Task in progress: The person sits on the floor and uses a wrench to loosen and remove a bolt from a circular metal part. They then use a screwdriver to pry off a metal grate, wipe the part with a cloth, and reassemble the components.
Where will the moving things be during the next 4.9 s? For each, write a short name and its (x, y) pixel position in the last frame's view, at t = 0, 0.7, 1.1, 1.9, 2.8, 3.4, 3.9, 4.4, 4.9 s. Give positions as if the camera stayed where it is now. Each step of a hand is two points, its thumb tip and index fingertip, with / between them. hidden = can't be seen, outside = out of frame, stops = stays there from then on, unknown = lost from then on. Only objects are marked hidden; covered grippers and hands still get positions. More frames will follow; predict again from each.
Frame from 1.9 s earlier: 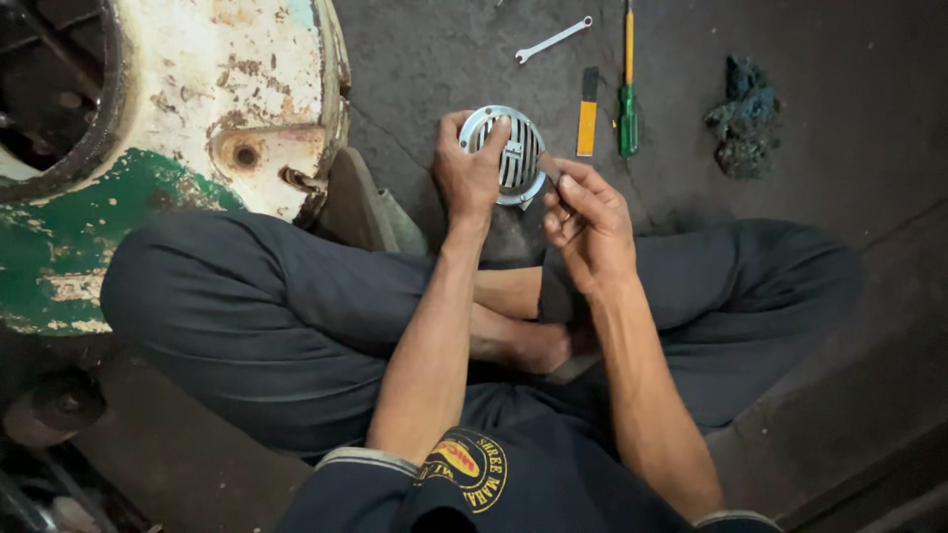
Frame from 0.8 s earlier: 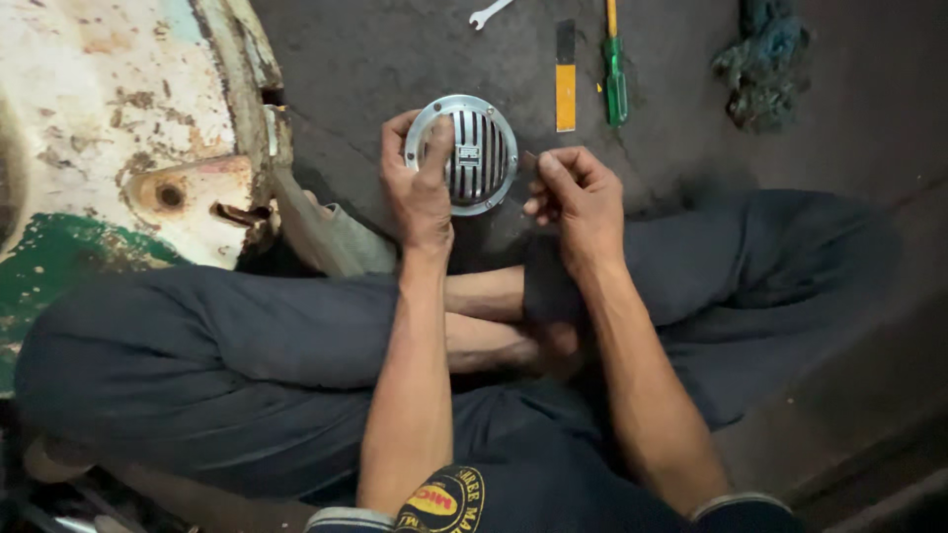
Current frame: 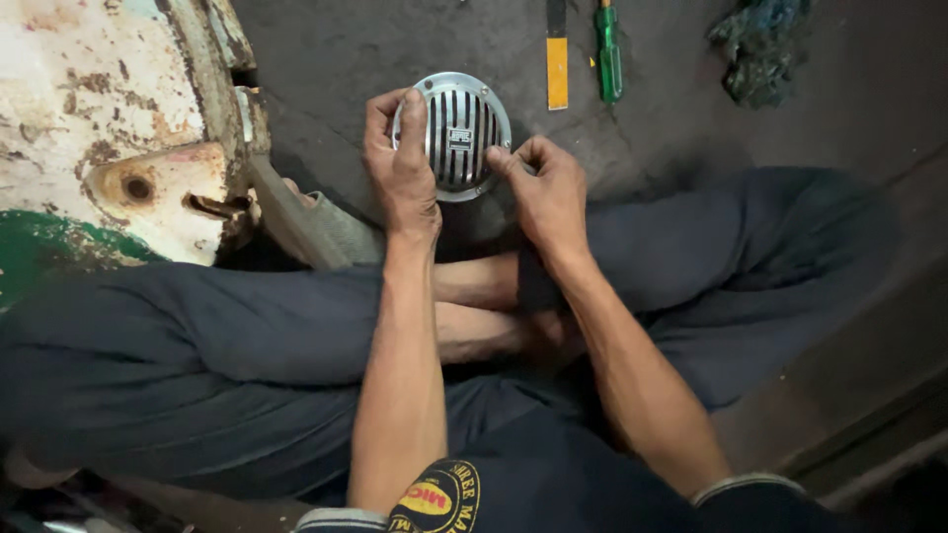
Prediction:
round chrome horn with slotted grille: (453, 136) (462, 141) (468, 143) (472, 139) (471, 142) (469, 129) (475, 138) stops
left hand: (410, 100)/(418, 102) (417, 97)/(428, 99) (428, 86)/(431, 91) (430, 94)/(435, 99) (432, 88)/(437, 95) (432, 97)/(436, 104) (433, 76)/(436, 84) (429, 91)/(435, 98) (431, 91)/(438, 100)
right hand: (496, 151)/(518, 175) (505, 144)/(541, 167) (504, 134)/(541, 161) (500, 142)/(538, 166) (511, 137)/(546, 164) (509, 143)/(542, 165) (505, 137)/(544, 159) (496, 140)/(537, 162) (505, 138)/(545, 159)

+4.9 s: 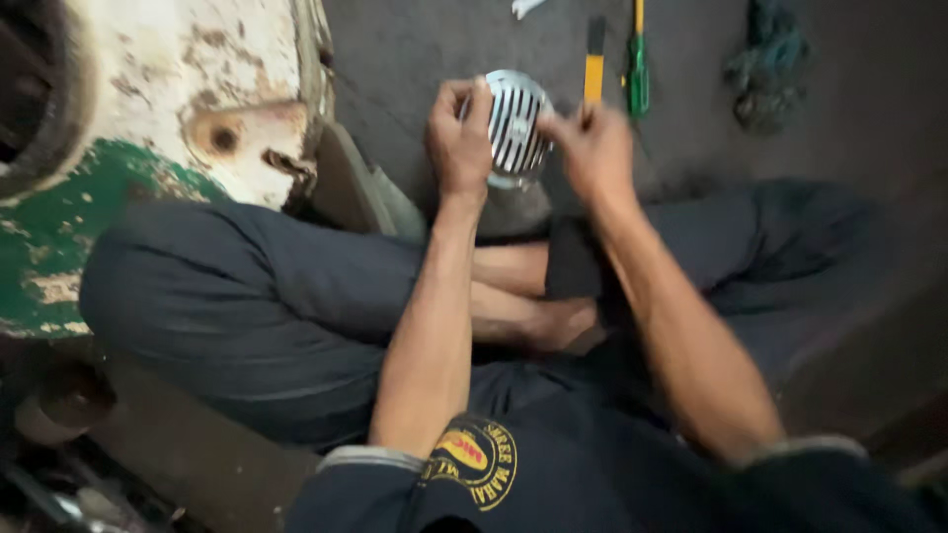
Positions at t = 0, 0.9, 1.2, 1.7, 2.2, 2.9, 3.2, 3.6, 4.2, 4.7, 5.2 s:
right hand: (541, 128)/(574, 149) (541, 131)/(578, 149) (538, 132)/(576, 153) (544, 131)/(577, 152) (549, 125)/(581, 149) (548, 133)/(579, 152) (550, 130)/(582, 154) (547, 128)/(580, 150) (540, 150)/(574, 168) (540, 160)/(572, 175) (516, 68)/(538, 64)

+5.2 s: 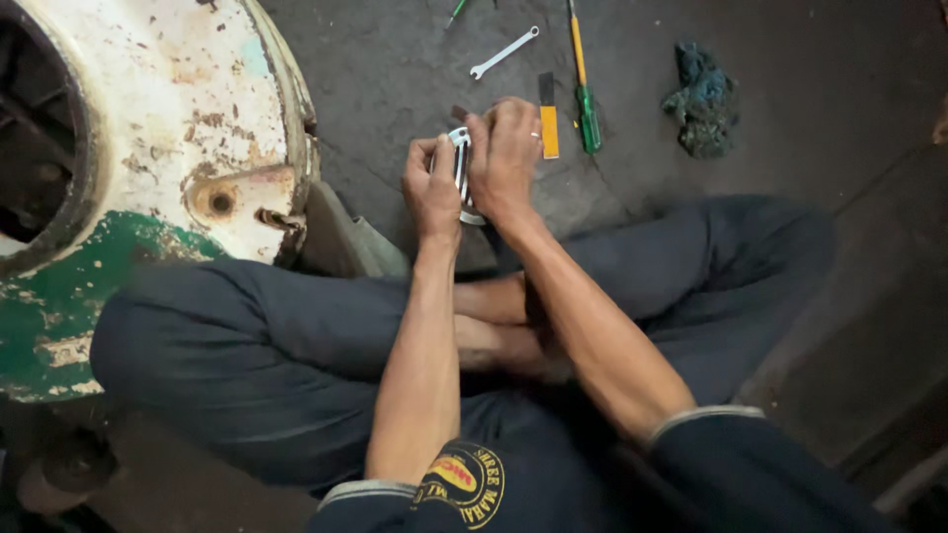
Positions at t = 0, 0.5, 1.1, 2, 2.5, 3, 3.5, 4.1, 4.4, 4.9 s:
small dark sandpaper strip: (461, 114) (513, 111) (613, 106) (573, 206) (537, 184) (510, 199) (515, 192) (517, 190) (518, 186) (508, 208)
right hand: (475, 126)/(494, 121) (521, 39)/(516, 44) (635, 100)/(596, 121) (593, 195)/(598, 169) (547, 188)/(535, 170) (512, 195)/(525, 194) (514, 196)/(525, 212) stops

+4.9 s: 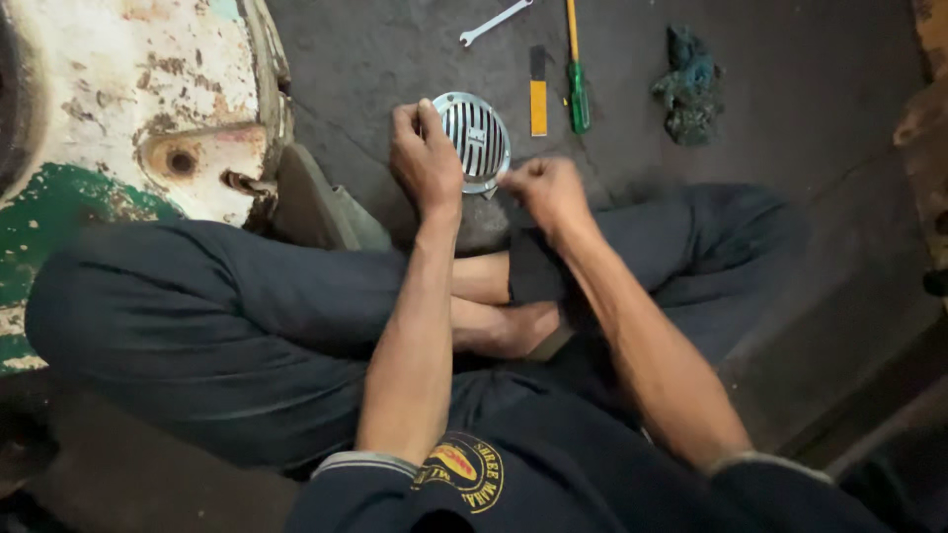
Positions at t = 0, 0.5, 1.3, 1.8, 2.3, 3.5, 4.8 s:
round chrome horn with slotted grille: (467, 144) (471, 146) (483, 131) (493, 126) (491, 137) (471, 137) (469, 138)
small dark sandpaper strip: (502, 179) (504, 187) (517, 149) (525, 122) (519, 157) (508, 147) (511, 136)
left hand: (429, 100)/(430, 110) (423, 102)/(428, 111) (496, 98)/(487, 83) (489, 94)/(481, 88) (490, 87)/(479, 78) (479, 103)/(459, 75) (475, 96)/(450, 84)
right hand: (509, 166)/(525, 185) (510, 161)/(522, 177) (521, 144)/(527, 168) (526, 135)/(537, 160) (521, 128)/(535, 155) (513, 144)/(522, 171) (519, 144)/(522, 136)

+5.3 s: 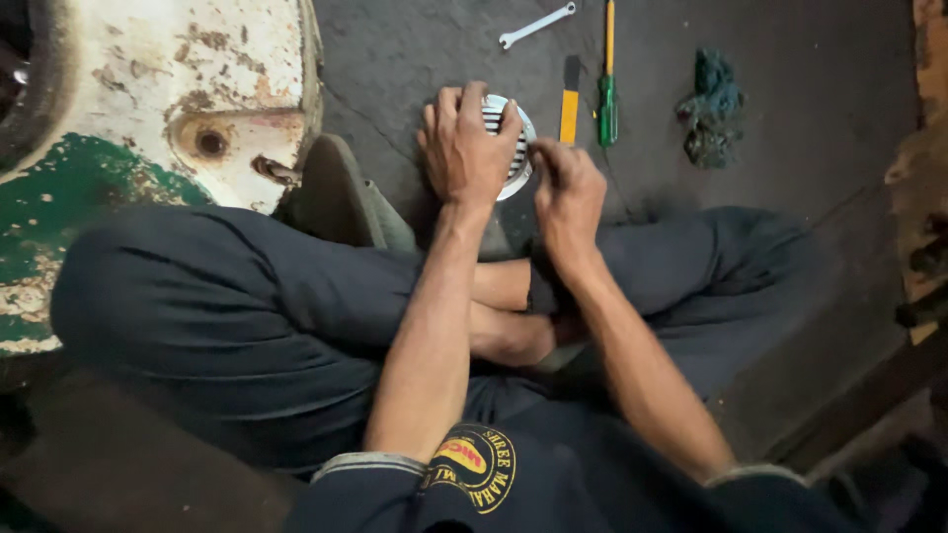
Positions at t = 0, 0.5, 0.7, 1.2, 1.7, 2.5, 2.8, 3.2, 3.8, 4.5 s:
small dark sandpaper strip: (532, 148) (533, 189) (548, 155) (530, 155) (527, 170) (532, 132) hidden hidden hidden hidden
right hand: (542, 165)/(538, 153) (550, 182)/(540, 167) (560, 162)/(553, 152) (524, 183)/(531, 148) (537, 169)/(528, 143) stops

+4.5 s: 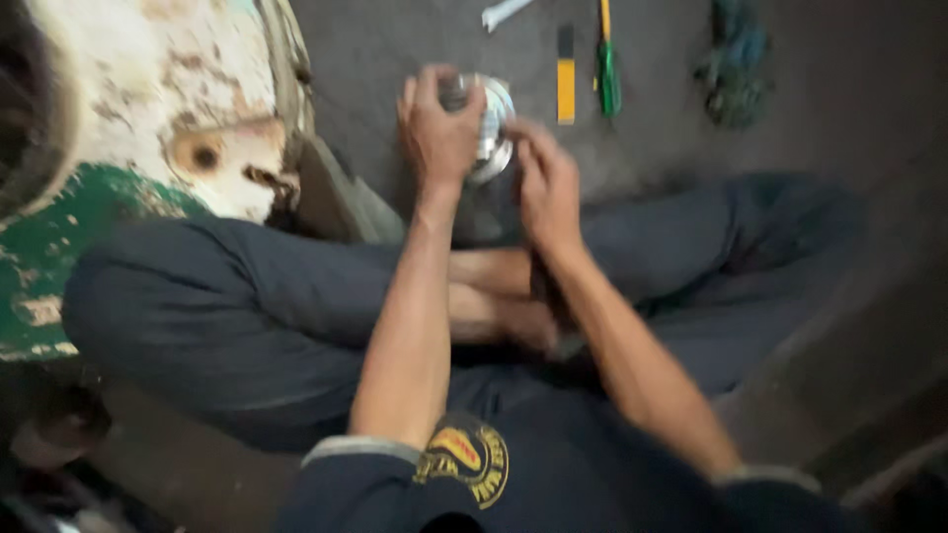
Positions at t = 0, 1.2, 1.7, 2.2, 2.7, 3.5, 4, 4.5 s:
round chrome horn with slotted grille: (477, 127) (476, 126) (476, 136) (471, 154) (482, 137) (480, 123) stops
small dark sandpaper strip: hidden (505, 114) (509, 139) hidden hidden hidden hidden hidden
left hand: (476, 84)/(451, 74) (476, 89)/(453, 81) (474, 83)/(449, 75) (441, 134)/(412, 141) (469, 88)/(462, 93) (466, 87)/(458, 93) (468, 84)/(458, 92) (468, 79)/(455, 85)
right hand: (520, 140)/(503, 126) (521, 138)/(503, 126) (523, 133)/(506, 115) (517, 159)/(503, 135) (521, 159)/(505, 140) (523, 184)/(507, 135) (527, 180)/(508, 132) (523, 168)/(500, 116)

